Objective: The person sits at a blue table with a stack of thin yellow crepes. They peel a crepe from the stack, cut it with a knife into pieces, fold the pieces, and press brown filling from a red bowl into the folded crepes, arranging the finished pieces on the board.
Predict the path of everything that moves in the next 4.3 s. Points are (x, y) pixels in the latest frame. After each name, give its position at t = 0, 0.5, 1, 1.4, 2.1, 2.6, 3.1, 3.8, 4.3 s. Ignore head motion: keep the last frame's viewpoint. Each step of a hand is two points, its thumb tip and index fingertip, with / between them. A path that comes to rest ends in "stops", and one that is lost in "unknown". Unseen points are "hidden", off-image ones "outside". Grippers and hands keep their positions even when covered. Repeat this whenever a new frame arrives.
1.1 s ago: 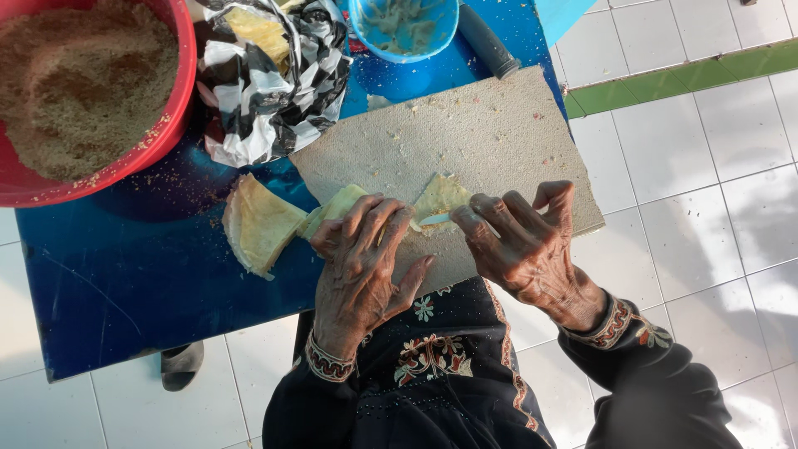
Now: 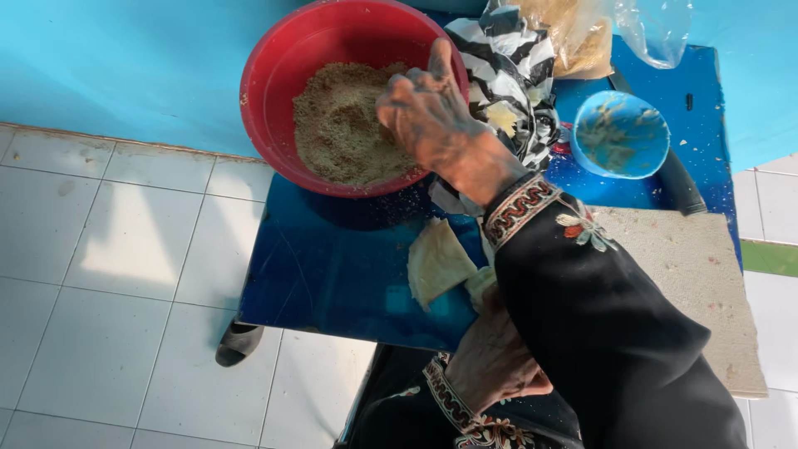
white plastic spoon: hidden (402, 118) (438, 119) (532, 172) (594, 302) (588, 299) (609, 295) (394, 138) (400, 130)
thin yellow crepe piece: hidden hidden hidden (599, 305) (583, 305) stops
left hand: (551, 364)/(570, 318) (553, 364)/(573, 310) (555, 357)/(551, 297) (574, 357)/(559, 302) (543, 329)/(537, 297) (529, 321)/(543, 304) (535, 319)/(547, 303) (541, 318)/(548, 307) (545, 318)/(553, 313)
right hand: (390, 113)/(394, 102) (423, 124)/(425, 96) (462, 110)/(465, 108) (568, 171)/(566, 165) (614, 312)/(618, 295) (612, 320)/(614, 304) (633, 299)/(632, 291) (455, 181)/(446, 127) (596, 317)/(614, 312)

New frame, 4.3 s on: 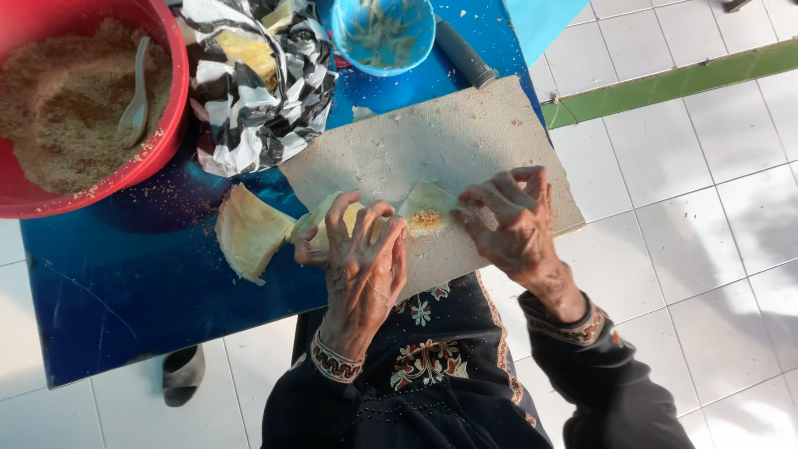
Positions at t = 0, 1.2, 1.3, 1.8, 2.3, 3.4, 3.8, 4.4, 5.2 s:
thin yellow crepe piece: (428, 211) (415, 214) (416, 212) (414, 209) (413, 207) (415, 204) stops
left hand: (400, 236)/(401, 229) (393, 239)/(399, 223) (398, 237)/(403, 223) (407, 248)/(408, 232) (410, 238)/(408, 227) (406, 226)/(408, 216) (412, 230)/(408, 214) (404, 223)/(408, 205) (403, 224)/(404, 195)
right hand: (451, 215)/(463, 204) (428, 230)/(430, 212) (428, 233)/(430, 215) (429, 247)/(424, 221) (431, 244)/(423, 217) (415, 222)/(412, 205) (417, 234)/(416, 204) (418, 225)/(416, 197) (413, 226)/(416, 195)

